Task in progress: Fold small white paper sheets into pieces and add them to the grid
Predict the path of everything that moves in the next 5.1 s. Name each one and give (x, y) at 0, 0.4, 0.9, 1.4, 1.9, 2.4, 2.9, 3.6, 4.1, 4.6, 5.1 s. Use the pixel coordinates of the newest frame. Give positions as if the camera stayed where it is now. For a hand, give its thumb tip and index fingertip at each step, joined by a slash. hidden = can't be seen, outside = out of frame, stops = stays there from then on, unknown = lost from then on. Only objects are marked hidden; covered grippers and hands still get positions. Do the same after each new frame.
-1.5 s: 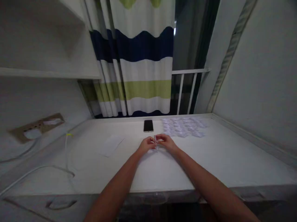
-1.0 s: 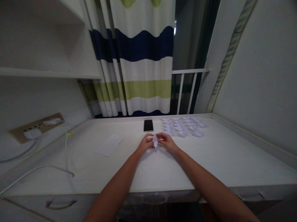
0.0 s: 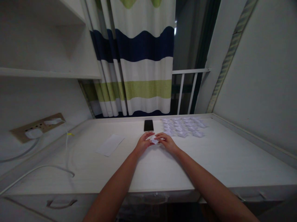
left hand: (153, 141)/(152, 134) (153, 138)/(152, 134) (157, 144)/(156, 135) (158, 144)/(157, 144) (159, 145)/(158, 146) (160, 146)/(159, 147) (157, 140)/(156, 142) (155, 139)/(152, 141) (155, 139)/(153, 142) (156, 141)/(153, 143) (154, 138)/(153, 138)

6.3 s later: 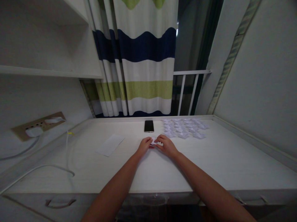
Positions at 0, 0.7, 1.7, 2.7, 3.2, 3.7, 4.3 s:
small folded white paper boat: (154, 143) (154, 146) (155, 140) (155, 141) (155, 137) (155, 136) (157, 138)
left hand: (155, 139)/(154, 142) (156, 141)/(156, 145) (154, 139)/(152, 139) (152, 136)/(151, 138) (149, 134)/(148, 136) (148, 133)/(147, 136) (151, 135)/(149, 137)
right hand: (154, 145)/(154, 143) (155, 144)/(155, 145) (158, 142)/(155, 141) (159, 137)/(159, 138) (161, 134)/(163, 135) (161, 134)/(163, 135) (157, 140)/(157, 138)

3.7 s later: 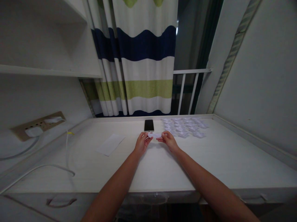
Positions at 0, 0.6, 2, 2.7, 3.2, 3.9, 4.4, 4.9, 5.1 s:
small folded white paper boat: (155, 135) (157, 137) (157, 137) (155, 137) (155, 137) (154, 136) (155, 140) stops
left hand: (148, 132)/(147, 135) (151, 134)/(149, 137) (154, 137)/(155, 139) (152, 135)/(152, 138) (151, 134)/(151, 138) (148, 132)/(150, 135) (156, 138)/(155, 136) (157, 140)/(156, 135) (157, 141)/(157, 136)
right hand: (161, 133)/(163, 134) (157, 139)/(157, 137) (157, 139)/(158, 139) (158, 137)/(158, 138) (159, 136)/(158, 140) (158, 137)/(156, 138) (156, 141)/(157, 141) stops

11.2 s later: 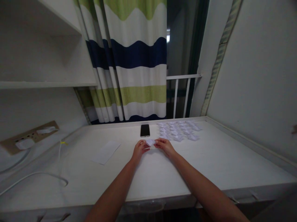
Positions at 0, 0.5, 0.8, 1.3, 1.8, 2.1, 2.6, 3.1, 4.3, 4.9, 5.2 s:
small folded white paper boat: (150, 142) (159, 135) (178, 130) (202, 129) (201, 129) (201, 130) stops
left hand: (146, 141)/(146, 142) (153, 135)/(154, 136) (173, 128)/(172, 129) (197, 128)/(198, 128) (197, 128)/(197, 129) (197, 129)/(197, 130) (196, 129)/(197, 129) (193, 126)/(195, 126) (150, 141)/(150, 146) (120, 142)/(120, 141) (116, 147)/(109, 145)
right hand: (156, 142)/(155, 141) (165, 131)/(165, 132) (185, 126)/(185, 128) (209, 127)/(210, 127) (208, 128)/(208, 128) (207, 129)/(207, 129) (206, 129)/(206, 129) (213, 127)/(211, 128) (152, 141)/(152, 145) stops

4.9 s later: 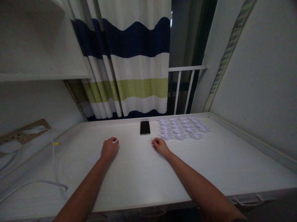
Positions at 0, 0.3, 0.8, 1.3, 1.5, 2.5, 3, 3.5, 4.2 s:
white rectangular paper sheet: (99, 157) (99, 157) (106, 151) (114, 132) (141, 138) (150, 138) (150, 141) (150, 141) (151, 144)
left hand: (119, 141)/(118, 140) (114, 147)/(106, 144) (111, 147)/(106, 143) (116, 132)/(117, 128) (138, 131)/(143, 133) (147, 139)/(147, 140) (145, 141)/(145, 139) unknown
right hand: (152, 141)/(153, 145) (152, 141)/(153, 145) (152, 142)/(153, 146) (152, 141)/(152, 146) (152, 139)/(151, 139) (155, 138)/(157, 140) (157, 139)/(154, 137) (157, 138)/(154, 138) (154, 141)/(153, 139)

